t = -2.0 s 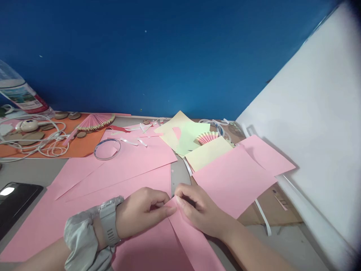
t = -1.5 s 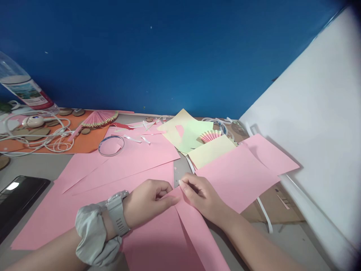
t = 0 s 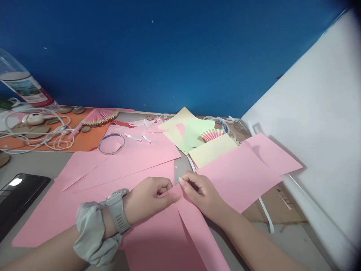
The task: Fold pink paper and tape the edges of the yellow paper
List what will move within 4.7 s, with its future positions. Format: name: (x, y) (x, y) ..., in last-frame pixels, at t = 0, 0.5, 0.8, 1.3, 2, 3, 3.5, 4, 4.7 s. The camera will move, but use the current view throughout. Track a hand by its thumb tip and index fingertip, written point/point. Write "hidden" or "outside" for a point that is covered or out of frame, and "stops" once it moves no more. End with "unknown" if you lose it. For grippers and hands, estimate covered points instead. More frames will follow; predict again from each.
pink paper sheet: (175, 233) (173, 232) (172, 229) (173, 226) (171, 214) (173, 200) (171, 183) (181, 166) (188, 169)
left hand: (178, 194)/(160, 196) (179, 188)/(161, 197) (178, 185)/(161, 195) (175, 182)/(161, 193) (163, 167)/(152, 178) (154, 158)/(148, 169) (146, 154)/(143, 165) (148, 178)/(161, 185) (178, 189)/(170, 206)
right hand: (182, 179)/(192, 191) (181, 181)/(191, 191) (182, 182)/(196, 191) (187, 183)/(199, 194) (190, 177)/(202, 189) (206, 162)/(216, 174) (221, 150)/(230, 165) (203, 183)/(185, 194) (180, 194)/(175, 202)

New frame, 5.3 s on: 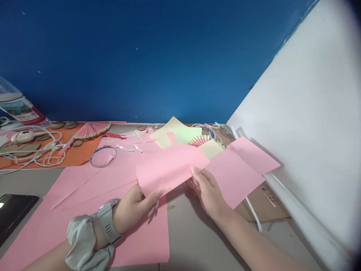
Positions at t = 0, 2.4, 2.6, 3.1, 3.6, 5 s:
pink paper sheet: (170, 169) (156, 161) (167, 151) (175, 179) (165, 174) (179, 156)
right hand: (192, 169)/(202, 185) (165, 162)/(164, 180) (174, 155)/(172, 175) (164, 201)/(160, 201) (189, 170)/(194, 185) (203, 165)/(198, 177)

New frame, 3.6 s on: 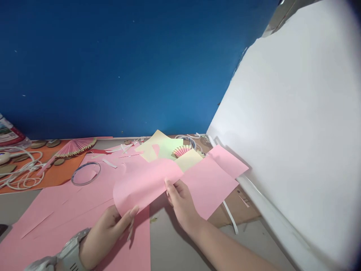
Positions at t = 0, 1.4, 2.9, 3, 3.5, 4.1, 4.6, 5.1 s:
pink paper sheet: (147, 185) (159, 167) (143, 181) (142, 179) (159, 190) (155, 188) (149, 182) (147, 184)
left hand: (141, 212)/(126, 242) (128, 194)/(130, 204) (128, 196)/(126, 228) (126, 195)/(124, 224) (138, 206)/(144, 207) (136, 202)/(137, 187) (133, 202)/(125, 183) (131, 205)/(130, 188)
right hand: (168, 180)/(174, 194) (180, 174)/(176, 186) (168, 179)/(173, 198) (176, 175)/(177, 191) (149, 202)/(163, 223) (152, 197)/(165, 216) (168, 178)/(168, 174) (172, 176)/(169, 173)

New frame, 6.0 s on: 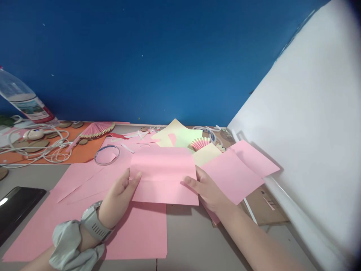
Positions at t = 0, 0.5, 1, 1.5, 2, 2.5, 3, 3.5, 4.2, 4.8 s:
pink paper sheet: (164, 176) (166, 176) (155, 155) (171, 213) (169, 228) (168, 235) (167, 238) (165, 241) (163, 243) (162, 243)
left hand: (143, 174)/(142, 181) (144, 178)/(150, 168) (134, 176)/(135, 181) (150, 183)/(145, 165) (155, 193)/(152, 194) (155, 194)/(156, 196) (161, 196)/(156, 205) (164, 206)/(146, 211) (166, 203)/(150, 210) (165, 198)/(153, 211)
right hand: (183, 175)/(175, 164) (185, 182)/(184, 197) (197, 165)/(180, 174) (190, 173)/(184, 165) (180, 188)/(183, 193) (176, 193)/(179, 203) (169, 200)/(177, 209) (168, 194)/(177, 204) (165, 193)/(170, 201) (166, 192)/(169, 202)

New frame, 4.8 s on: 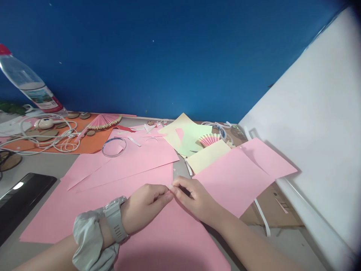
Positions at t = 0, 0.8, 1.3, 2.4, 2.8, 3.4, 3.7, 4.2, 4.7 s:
pink paper sheet: (169, 236) (169, 234) (171, 224) (166, 207) (164, 189) (178, 174) (180, 174) (174, 163) (176, 167)
left hand: (172, 192)/(159, 205) (167, 186)/(160, 201) (163, 179)/(154, 194) (147, 166)/(139, 179) (139, 162)/(137, 174) (146, 190)/(164, 179) (148, 181)/(166, 172) (143, 192)/(170, 186) (154, 200)/(179, 192)
right hand: (174, 187)/(177, 197) (174, 188)/(183, 198) (182, 185)/(194, 194) (194, 166)/(204, 177) (211, 157)/(212, 170) (190, 171)/(188, 184) (191, 172)/(190, 180) (206, 171)/(176, 164) (201, 160)/(188, 160)

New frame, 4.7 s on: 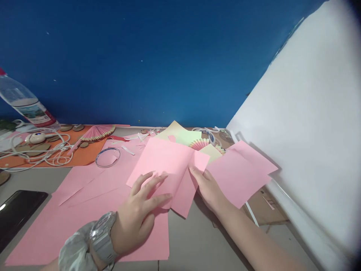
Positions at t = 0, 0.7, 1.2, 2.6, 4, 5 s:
pink paper sheet: (168, 173) (166, 234) (160, 243) (160, 246) (162, 242) (161, 243)
left hand: (148, 208)/(172, 198) (163, 198)/(161, 201) (164, 201)/(165, 210) (161, 201)/(164, 210) (160, 194)/(152, 206) (161, 196)/(157, 210)
right hand: (190, 165)/(180, 166) (175, 206)/(184, 209) (170, 198)/(171, 203) (167, 198)/(167, 201) (173, 185)/(180, 195) (170, 189)/(176, 198)

